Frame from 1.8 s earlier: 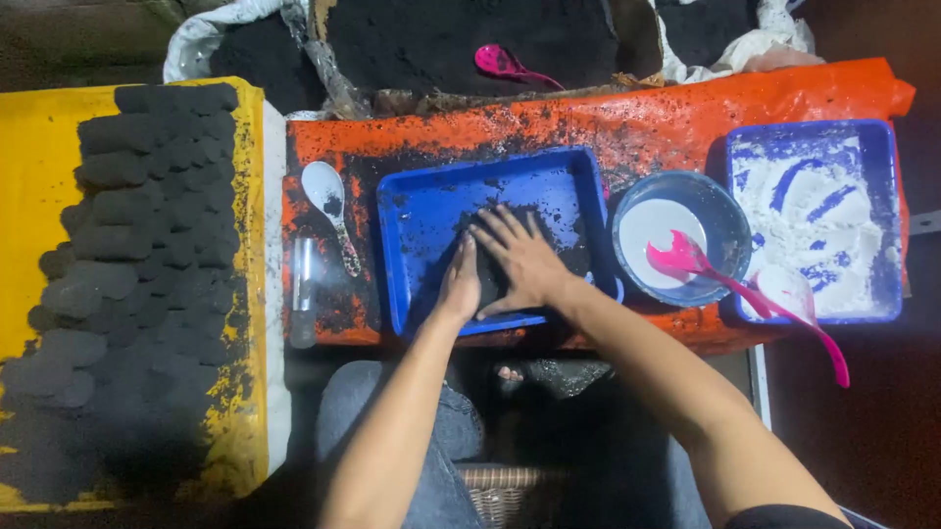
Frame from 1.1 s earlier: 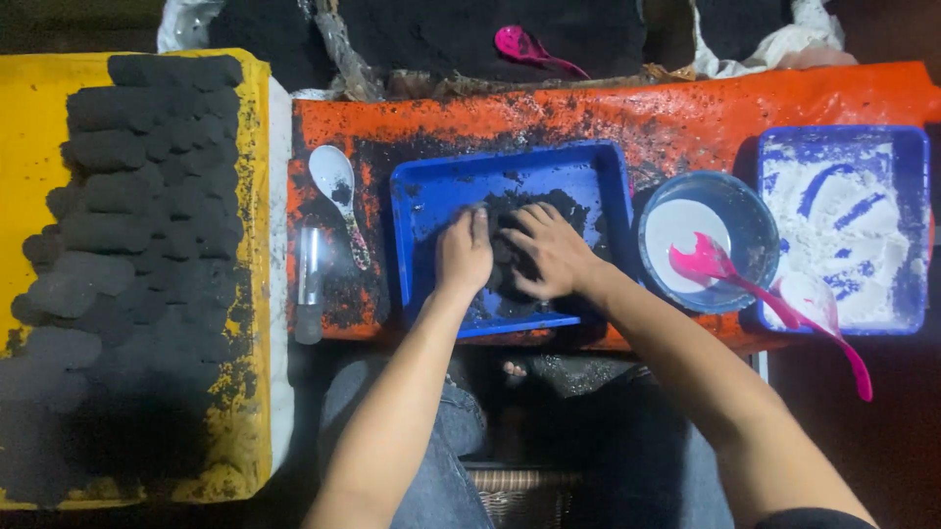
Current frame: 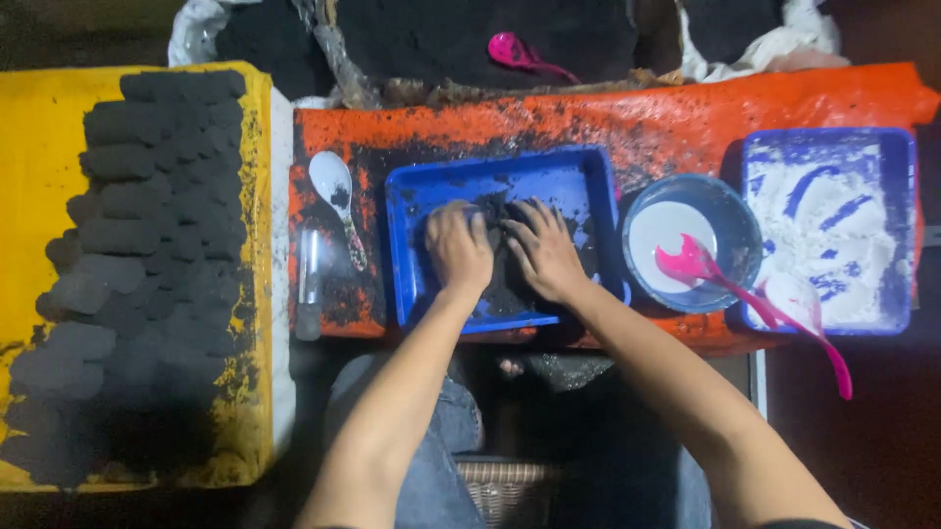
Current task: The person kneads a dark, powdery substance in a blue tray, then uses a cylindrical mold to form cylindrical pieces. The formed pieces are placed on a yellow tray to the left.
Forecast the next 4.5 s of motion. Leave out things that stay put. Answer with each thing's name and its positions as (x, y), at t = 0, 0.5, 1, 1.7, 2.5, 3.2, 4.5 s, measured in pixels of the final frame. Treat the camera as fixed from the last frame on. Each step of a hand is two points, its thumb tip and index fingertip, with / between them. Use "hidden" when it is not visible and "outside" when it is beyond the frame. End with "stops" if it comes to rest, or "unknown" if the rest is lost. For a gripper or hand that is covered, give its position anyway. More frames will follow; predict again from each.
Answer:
dark charcoal mixture: (506, 257) (507, 258) (508, 253) (502, 251) (494, 249) (509, 255) (524, 247)
left hand: (479, 215)/(472, 212) (470, 223)/(473, 223) (434, 181)/(441, 198) (428, 170)/(434, 191) (458, 186)/(449, 196) (510, 306)/(492, 213) (522, 239)/(503, 206)
right hand: (512, 241)/(506, 224) (483, 244)/(494, 189) (479, 249)/(485, 246) (453, 277)/(454, 243) (483, 297)/(471, 235) (529, 295)/(518, 211) (527, 237)/(572, 226)

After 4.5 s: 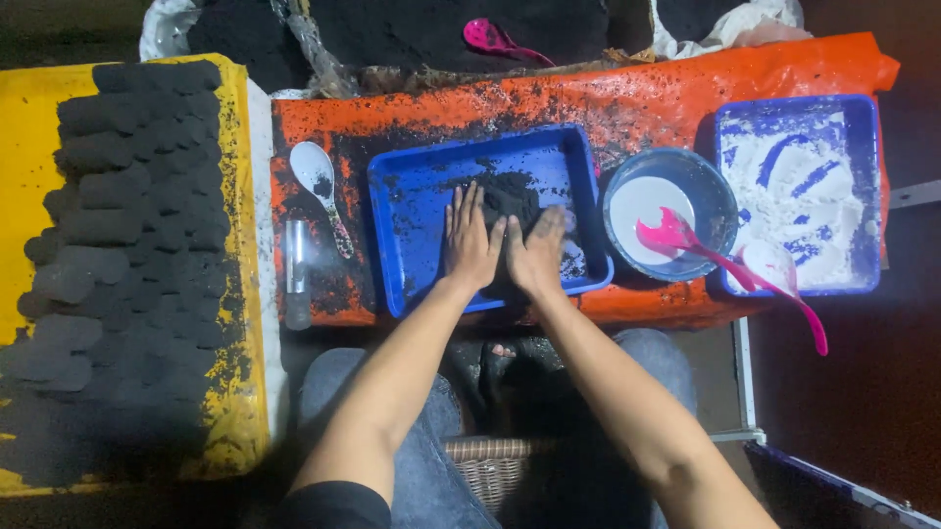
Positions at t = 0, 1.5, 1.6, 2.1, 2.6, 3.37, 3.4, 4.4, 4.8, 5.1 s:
dark charcoal mixture: (506, 228) (490, 226) (489, 230) (484, 222) (479, 227) (491, 226) (491, 225) (489, 224) (501, 230) (504, 229)
left hand: (503, 220)/(483, 189) (472, 215)/(459, 214) (477, 203)/(462, 208) (451, 201)/(451, 208) (446, 203)/(440, 196) (482, 195)/(468, 181) (488, 194)/(472, 181) (473, 184)/(461, 174) (490, 209)/(493, 187) (501, 196)/(488, 202)
right hand: (507, 217)/(551, 206) (487, 218)/(489, 217) (483, 220)/(489, 218) (461, 240)/(465, 198) (472, 223)/(483, 206) (495, 205)/(493, 179) (496, 207)/(490, 178) (488, 245)/(482, 195) (494, 223)/(496, 192) (497, 218)/(506, 211)

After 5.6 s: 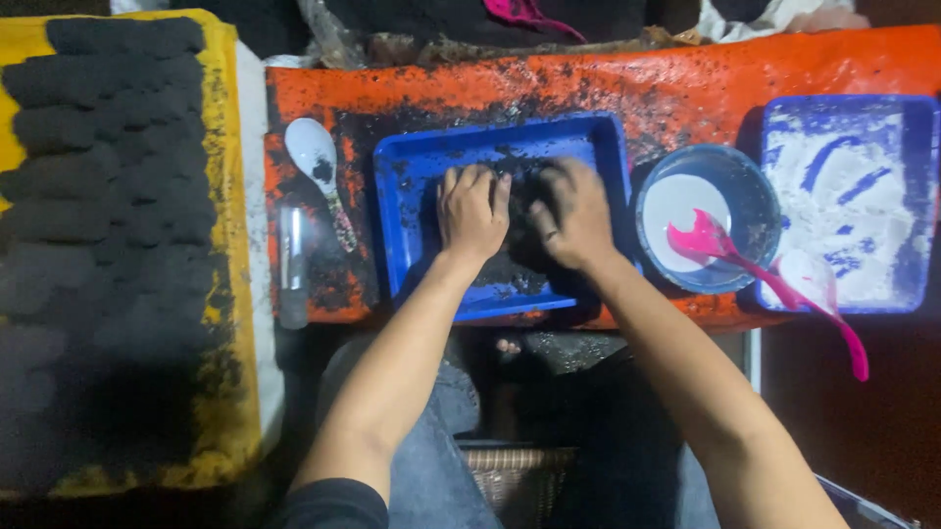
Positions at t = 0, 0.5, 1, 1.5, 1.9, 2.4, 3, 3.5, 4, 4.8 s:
left hand: (508, 176)/(496, 187) (505, 199)/(505, 194) (500, 185)/(494, 208) (501, 207)/(487, 185) (508, 200)/(500, 173) (535, 218)/(518, 205) (526, 202)/(503, 213) (497, 191)/(481, 186) (504, 198)/(503, 177) (507, 186)/(502, 158)
right hand: (535, 205)/(544, 176) (508, 196)/(508, 186) (511, 190)/(522, 201) (503, 213)/(499, 183) (505, 209)/(509, 207) (546, 199)/(545, 173) (545, 203)/(538, 174) (538, 205)/(539, 172) (500, 211)/(506, 185) (507, 190)/(501, 153)

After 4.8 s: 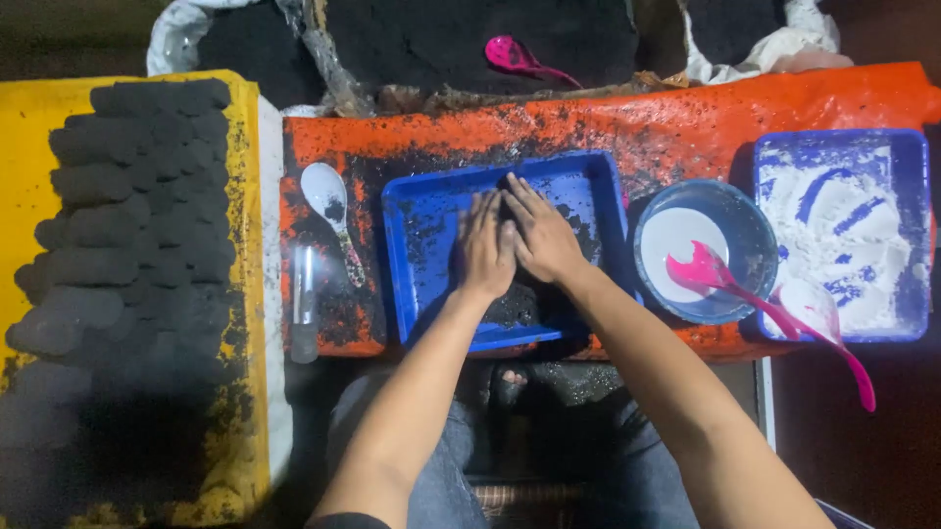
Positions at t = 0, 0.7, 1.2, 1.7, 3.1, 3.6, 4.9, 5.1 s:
left hand: (510, 224)/(505, 197) (480, 222)/(450, 194) (494, 216)/(503, 213) (507, 231)/(507, 214) (512, 225)/(511, 221) (520, 239)/(519, 215) (497, 257)/(493, 221) (486, 250)/(494, 226)
right hand: (510, 227)/(503, 192) (499, 229)/(505, 192) (500, 327)/(497, 235) (513, 243)/(516, 240) (524, 246)/(521, 237) (528, 235)/(540, 205) (495, 252)/(500, 210) (492, 243)/(492, 223)

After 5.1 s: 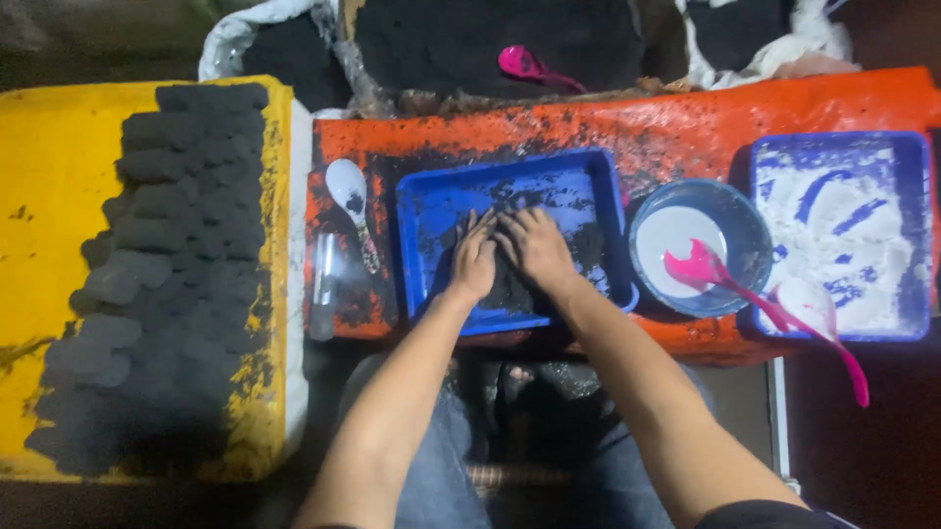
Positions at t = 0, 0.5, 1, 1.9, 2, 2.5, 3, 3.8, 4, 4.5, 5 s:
left hand: (490, 243)/(499, 221) (511, 256)/(500, 218) (528, 269)/(531, 225) (504, 238)/(494, 211) (499, 231)/(490, 209) (506, 217)/(498, 233) (518, 319)/(512, 227) (518, 248)/(504, 217) (514, 238)/(503, 215) (502, 219)/(506, 220) (482, 212)/(488, 200)
right hand: (496, 237)/(497, 218) (506, 228)/(518, 234) (537, 226)/(534, 205) (536, 220)/(548, 201) (521, 221)/(525, 203) (512, 219)/(522, 233) (548, 316)/(537, 223) (510, 281)/(505, 214) (515, 245)/(505, 224) (503, 236)/(514, 239) (542, 224)/(580, 205)

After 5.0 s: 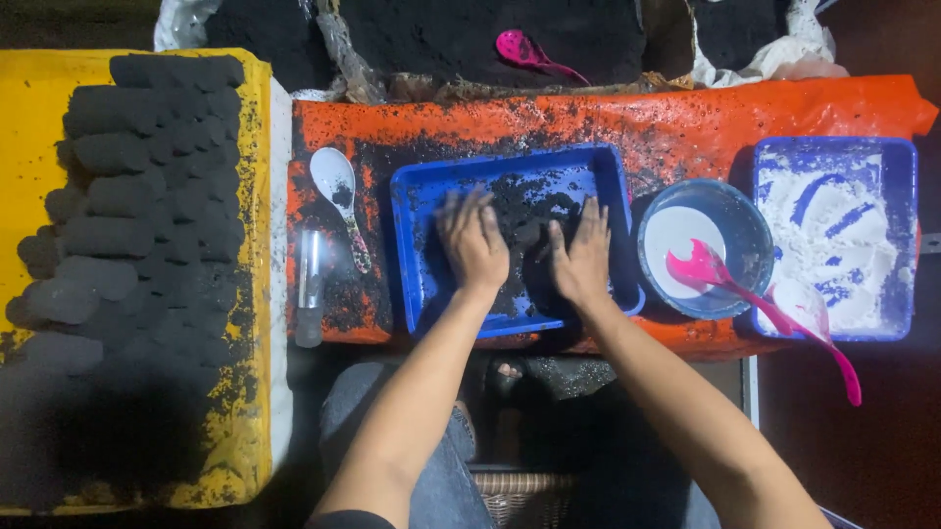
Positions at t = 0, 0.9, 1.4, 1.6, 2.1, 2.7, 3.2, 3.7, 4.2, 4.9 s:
dark charcoal mixture: (525, 245) (519, 238) (522, 243) (519, 240) (518, 242) (513, 228) (512, 238) (513, 246) stops
left hand: (487, 209)/(492, 196) (495, 202)/(506, 191) (532, 319)/(495, 217) (518, 290)/(502, 202) (503, 321)/(484, 209) (530, 268)/(478, 189) (529, 241)/(508, 210) (526, 236)/(504, 204) (519, 228)/(502, 196) (506, 220)/(506, 201)
right hand: (551, 222)/(587, 201) (519, 203)/(521, 173) (547, 236)/(582, 207) (518, 234)/(544, 199) (562, 317)/(567, 223) (512, 289)/(540, 188) (501, 277)/(509, 199) (503, 290)/(506, 209) (496, 285)/(500, 209) (495, 263)/(505, 225)

